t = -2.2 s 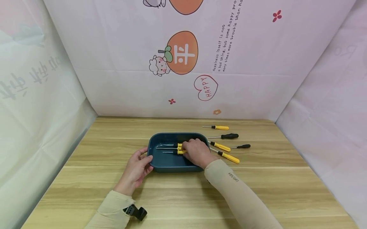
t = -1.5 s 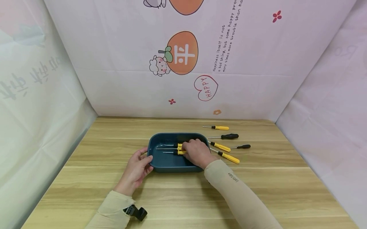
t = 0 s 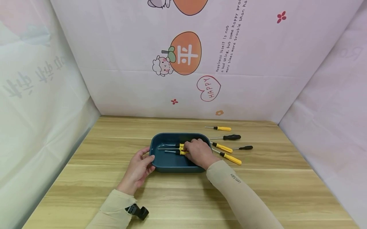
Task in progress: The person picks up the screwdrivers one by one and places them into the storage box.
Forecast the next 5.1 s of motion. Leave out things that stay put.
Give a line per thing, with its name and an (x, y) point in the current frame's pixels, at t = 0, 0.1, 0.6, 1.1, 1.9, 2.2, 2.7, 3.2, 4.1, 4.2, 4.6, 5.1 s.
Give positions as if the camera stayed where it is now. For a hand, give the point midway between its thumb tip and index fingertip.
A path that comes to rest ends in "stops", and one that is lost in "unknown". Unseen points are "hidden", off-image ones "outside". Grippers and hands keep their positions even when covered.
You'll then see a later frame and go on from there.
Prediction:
right hand: (188, 153) (188, 152) (189, 152) (190, 150) (191, 147) (191, 146) (192, 144) (197, 142) (211, 137) (213, 136) (221, 136) (226, 140)

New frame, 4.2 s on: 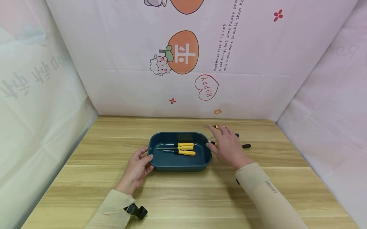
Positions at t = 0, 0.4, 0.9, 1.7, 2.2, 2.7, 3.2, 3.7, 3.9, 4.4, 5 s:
right hand: (211, 135) (219, 135) (224, 139) (227, 145) (227, 148) (228, 152) (229, 156) stops

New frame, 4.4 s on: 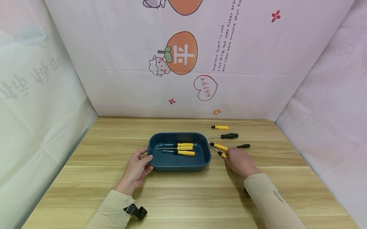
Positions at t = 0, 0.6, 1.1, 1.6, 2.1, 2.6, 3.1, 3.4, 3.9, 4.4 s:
yellow screwdriver with black collar: (225, 156) (225, 156) (226, 153) (227, 150) (226, 144) (222, 141) (216, 139) (212, 140) (205, 140) (199, 141)
right hand: (230, 159) (230, 158) (231, 155) (232, 151) (231, 145) (227, 142) (221, 141) (216, 141) (210, 141) (204, 143)

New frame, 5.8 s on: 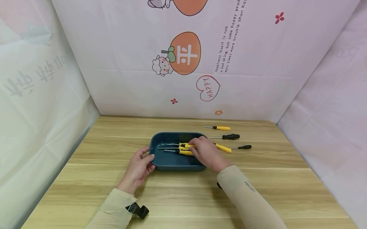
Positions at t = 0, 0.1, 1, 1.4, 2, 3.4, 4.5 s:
yellow screwdriver with black collar: (188, 146) (187, 146) (183, 149) (182, 151) (182, 153) stops
right hand: (193, 148) (192, 148) (188, 151) (187, 153) stops

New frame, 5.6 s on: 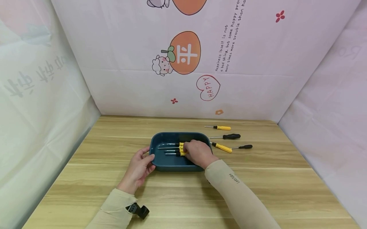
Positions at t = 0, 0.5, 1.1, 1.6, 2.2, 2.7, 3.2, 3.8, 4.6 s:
right hand: (189, 153) (188, 153) (187, 148) (186, 143) (187, 139) unknown

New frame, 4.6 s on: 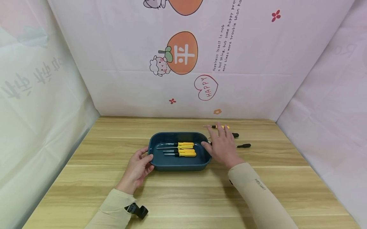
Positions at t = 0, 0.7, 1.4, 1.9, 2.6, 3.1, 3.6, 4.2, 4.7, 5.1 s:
yellow screwdriver with black collar: (212, 143) (212, 143) (212, 143) (218, 146) (217, 148) (218, 149) (219, 149) (220, 144) (220, 140) (217, 138)
right hand: (209, 134) (217, 136) (220, 140) (220, 147) (223, 152) (224, 153) (225, 152) (225, 145) (222, 141) (219, 139)

